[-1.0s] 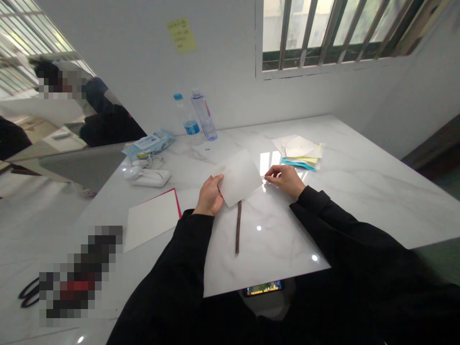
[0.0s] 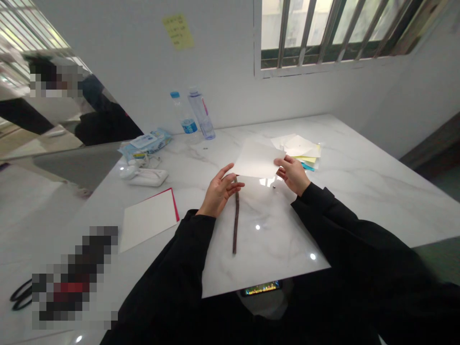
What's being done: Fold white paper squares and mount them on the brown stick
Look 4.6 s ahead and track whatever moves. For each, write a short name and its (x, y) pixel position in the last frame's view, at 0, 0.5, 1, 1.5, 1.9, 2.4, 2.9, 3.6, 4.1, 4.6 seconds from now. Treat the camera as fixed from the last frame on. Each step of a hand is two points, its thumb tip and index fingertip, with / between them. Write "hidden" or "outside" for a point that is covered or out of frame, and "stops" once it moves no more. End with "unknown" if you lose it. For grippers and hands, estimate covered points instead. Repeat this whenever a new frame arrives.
white paper square: (257, 160) (256, 158) (239, 171) (246, 172) (239, 182) (243, 184) (238, 185) (239, 185) (239, 184) (241, 189)
left hand: (237, 175)/(234, 165) (238, 173)/(228, 163) (234, 175)/(232, 170) (233, 173)/(234, 165) (235, 181)/(230, 170) (234, 178)/(229, 170) (231, 181)/(220, 169) (229, 175)/(228, 173) (236, 174)/(240, 169) (239, 178)/(243, 169)
right hand: (272, 161)/(277, 162) (265, 169)/(272, 164) (254, 178)/(255, 174) (260, 172)/(261, 170) (253, 176)/(263, 178) (258, 168)/(254, 170) (256, 179)/(254, 155) (254, 196)/(245, 192) (249, 189)/(248, 189) (249, 187)/(250, 187)

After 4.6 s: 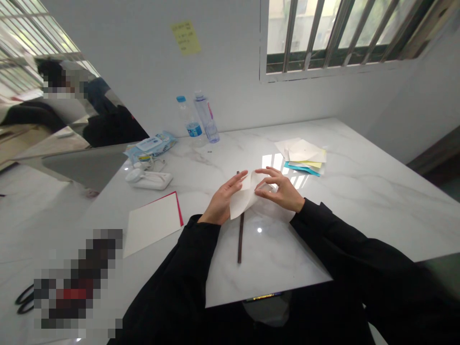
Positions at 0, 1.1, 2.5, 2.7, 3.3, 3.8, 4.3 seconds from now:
left hand: (245, 183)/(248, 173) (253, 189)/(250, 178) (247, 180)/(253, 178) (249, 182)/(256, 180) (252, 184)/(258, 181) (253, 185)/(257, 181) (255, 187)/(255, 179)
right hand: (255, 192)/(255, 191) (254, 191)/(258, 190) (257, 189)/(256, 172) (257, 189)/(255, 174) stops

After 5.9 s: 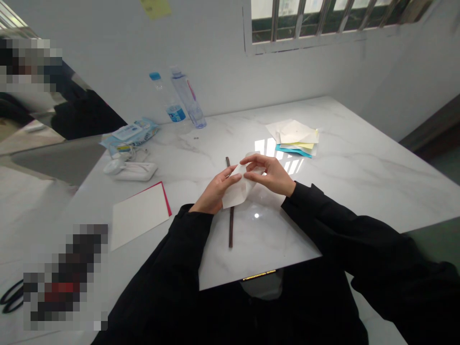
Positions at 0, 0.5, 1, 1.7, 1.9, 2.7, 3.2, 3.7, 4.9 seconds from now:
white paper square: (239, 185) (239, 185) (238, 185) (238, 172) (237, 172) (228, 167) (224, 170) (237, 188) (245, 198)
brown stick: (232, 209) (232, 209) (232, 209) (232, 209) (232, 209) (245, 197) (251, 187) (275, 154) (269, 161)
left hand: (244, 175)/(246, 165) (244, 175)/(245, 165) (243, 173)/(243, 167) (227, 164)/(229, 163) (221, 161)/(226, 161) (213, 159)/(218, 159) (212, 159)/(212, 160) (232, 171)/(232, 174) (242, 184)/(243, 169)
right hand: (244, 175)/(241, 165) (244, 175)/(241, 160) (242, 176)/(240, 158) (257, 152)/(250, 150) (248, 165)/(243, 154) (242, 193)/(241, 193) (248, 182)/(248, 182) (283, 156)/(279, 154) (253, 184)/(246, 176)

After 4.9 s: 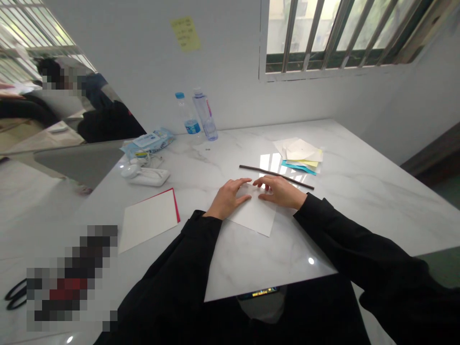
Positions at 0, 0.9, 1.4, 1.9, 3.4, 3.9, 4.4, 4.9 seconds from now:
left hand: (249, 195)/(252, 181) (244, 197)/(246, 185) (243, 198)/(247, 183) (251, 207)/(254, 194) (251, 216)/(249, 203) (251, 216)/(250, 204) stops
right hand: (260, 196)/(254, 187) (261, 196)/(254, 188) (261, 196)/(254, 188) (263, 196)/(254, 193) (262, 200)/(255, 199) (261, 200)/(251, 195) stops

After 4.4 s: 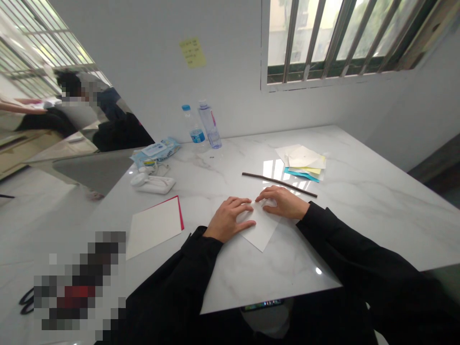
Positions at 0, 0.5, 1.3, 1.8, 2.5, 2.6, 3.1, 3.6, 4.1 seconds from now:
left hand: (254, 223)/(254, 212) (254, 223)/(253, 214) (255, 222)/(255, 211) (255, 222)/(255, 211) (241, 210)/(245, 205) (250, 216)/(255, 208) (252, 219)/(256, 210) (255, 222)/(257, 213) (255, 225)/(257, 213)

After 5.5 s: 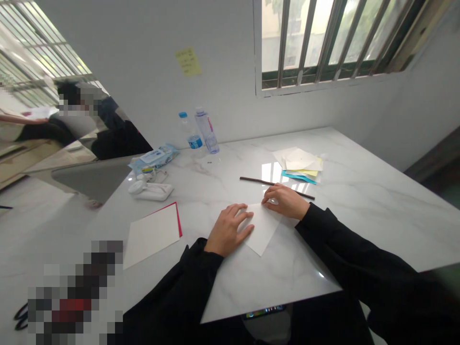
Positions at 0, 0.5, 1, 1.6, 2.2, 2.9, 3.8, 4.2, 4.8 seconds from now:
right hand: (265, 204)/(263, 206) (263, 252)/(257, 240) (263, 258)/(255, 244) (262, 256)/(253, 242) (265, 235)/(255, 234) (258, 226)/(260, 225) (270, 259)/(257, 241) (270, 235)/(259, 238) (260, 226)/(264, 229)

